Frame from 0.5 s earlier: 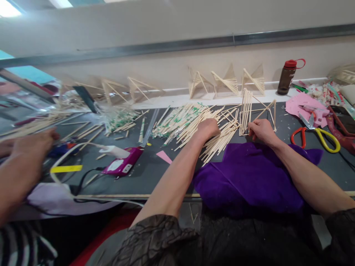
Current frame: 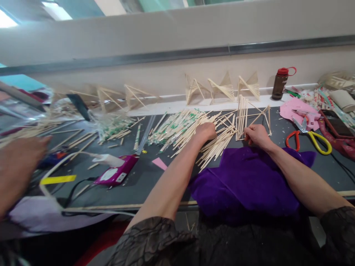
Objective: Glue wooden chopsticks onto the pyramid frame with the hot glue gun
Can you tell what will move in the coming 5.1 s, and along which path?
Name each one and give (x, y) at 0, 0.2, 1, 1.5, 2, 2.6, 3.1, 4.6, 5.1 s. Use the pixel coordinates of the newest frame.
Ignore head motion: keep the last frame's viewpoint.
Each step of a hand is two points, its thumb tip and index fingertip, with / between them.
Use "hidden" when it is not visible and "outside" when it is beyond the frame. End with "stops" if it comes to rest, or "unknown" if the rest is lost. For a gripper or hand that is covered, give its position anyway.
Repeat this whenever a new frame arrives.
small bunch of wooden chopsticks: hidden (215, 124) (171, 94) (224, 122) (228, 128) (228, 130) (232, 130) (233, 137) (232, 138)
single wooden chopstick: hidden hidden hidden hidden hidden (250, 92) (250, 105) (244, 118) (244, 117)
left hand: (213, 137)/(213, 133) (211, 130)/(213, 129) (177, 94)/(172, 96) (232, 112)/(227, 113) (234, 116)/(231, 117) (243, 124)/(241, 126) (246, 129)/(244, 131) (245, 138)/(242, 142) (244, 139)/(242, 138)
right hand: (245, 131)/(245, 137) (245, 129)/(246, 136) (235, 142)/(239, 150) (240, 123)/(239, 128) (241, 123)/(244, 126) (245, 105)/(247, 103) (254, 85)/(255, 81) (247, 100)/(245, 101) (245, 101)/(245, 101)

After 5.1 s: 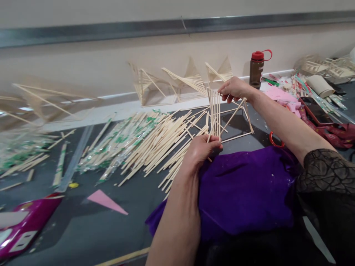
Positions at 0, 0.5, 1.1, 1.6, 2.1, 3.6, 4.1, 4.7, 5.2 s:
small bunch of wooden chopsticks: (208, 145) (208, 145) (208, 145) (208, 144) (191, 140) (161, 147) (161, 148) (157, 146) (157, 148)
single wooden chopstick: (220, 116) (219, 116) (220, 116) (220, 116) (211, 90) hidden hidden hidden hidden
left hand: (223, 143)/(221, 143) (221, 145)/(220, 147) (220, 144)/(219, 146) (219, 142)/(219, 143) (198, 122)/(203, 129) (154, 130)/(161, 131) (159, 127)/(166, 131) (157, 129)/(164, 133) (154, 130)/(161, 133)
right hand: (219, 95)/(219, 95) (220, 95)/(219, 95) (219, 95)/(219, 96) (224, 94)/(221, 95) (218, 53)/(221, 60) (188, 111)/(188, 111) (199, 112)/(199, 112) (193, 107)/(194, 105) (164, 87)/(160, 91)

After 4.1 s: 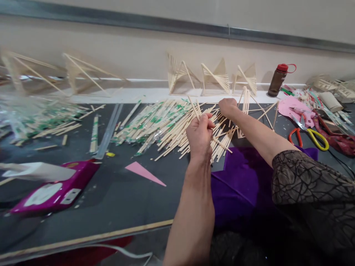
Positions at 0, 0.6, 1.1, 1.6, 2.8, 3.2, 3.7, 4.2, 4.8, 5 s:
small bunch of wooden chopsticks: (205, 129) (203, 127) (201, 129) (200, 131) (198, 135) (206, 134) (214, 136) (205, 131) (209, 131) (209, 131)
single wooden chopstick: hidden hidden (212, 98) (216, 115) (192, 93) (204, 95) (216, 98) (204, 107) (206, 107) (207, 107)
left hand: (208, 112)/(211, 116) (206, 113)/(210, 117) (203, 113)/(206, 116) (199, 112)/(203, 115) (202, 110)/(200, 117) (222, 119)/(215, 118) (230, 117)/(226, 125) (219, 113)/(217, 115) (223, 114)/(217, 117) (223, 114)/(217, 118)
right hand: (224, 108)/(222, 107) (221, 102)/(220, 101) (211, 80)/(206, 83) (215, 103)/(214, 107) (198, 92)/(196, 93) (208, 92)/(209, 91) (207, 78)/(212, 83) (222, 115)/(224, 121) (225, 126)/(228, 133) (224, 127)/(226, 133)

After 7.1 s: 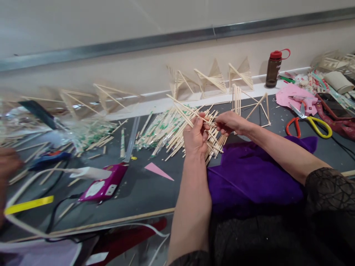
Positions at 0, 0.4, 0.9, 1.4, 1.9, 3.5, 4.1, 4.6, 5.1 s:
small bunch of wooden chopsticks: (197, 131) (200, 131) (200, 129) (217, 130) (215, 130) (172, 137) (203, 135) (216, 134) hidden
single wooden chopstick: (191, 110) (194, 107) (204, 107) (228, 107) (204, 104) hidden hidden (258, 56) (253, 63)
left hand: (205, 114)/(204, 116) (210, 115)/(208, 117) (211, 116)/(211, 116) (231, 122)/(231, 121) (229, 120)/(225, 120) (190, 119)/(176, 136) unknown
right hand: (215, 124)/(217, 127) (211, 127)/(213, 130) (217, 106)/(216, 109) (227, 88)/(227, 91) (230, 58)/(230, 69) outside unknown

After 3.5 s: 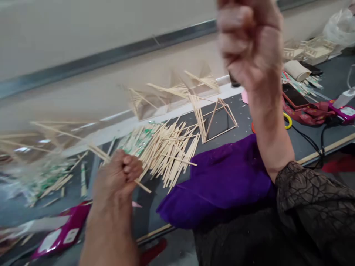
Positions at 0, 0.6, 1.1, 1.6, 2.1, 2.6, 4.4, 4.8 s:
small bunch of wooden chopsticks: (119, 169) (168, 154) (189, 147) hidden hidden hidden hidden hidden
single wooden chopstick: hidden hidden (169, 73) (166, 82) (159, 83) (173, 115) (199, 126) (203, 118)

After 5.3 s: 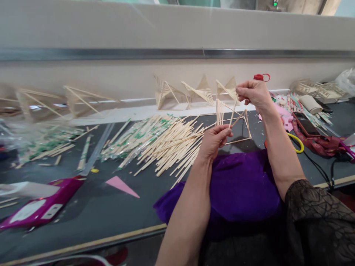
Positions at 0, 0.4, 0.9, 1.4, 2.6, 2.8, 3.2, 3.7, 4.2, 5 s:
single wooden chopstick: (232, 116) (231, 112) (231, 107) (225, 115) (223, 123) stops
left hand: (233, 128)/(232, 128) (231, 127)/(227, 132) (231, 124)/(225, 133) (215, 134)/(214, 133) (217, 140)/(220, 140) (217, 141)/(220, 140) (218, 141)/(221, 140) (219, 142)/(221, 141) (217, 141)/(219, 139) (220, 139)/(220, 140)
right hand: (233, 90)/(236, 89) (234, 88)/(238, 88) (233, 83)/(237, 85) (233, 93)/(236, 94) (222, 108)/(224, 108) stops

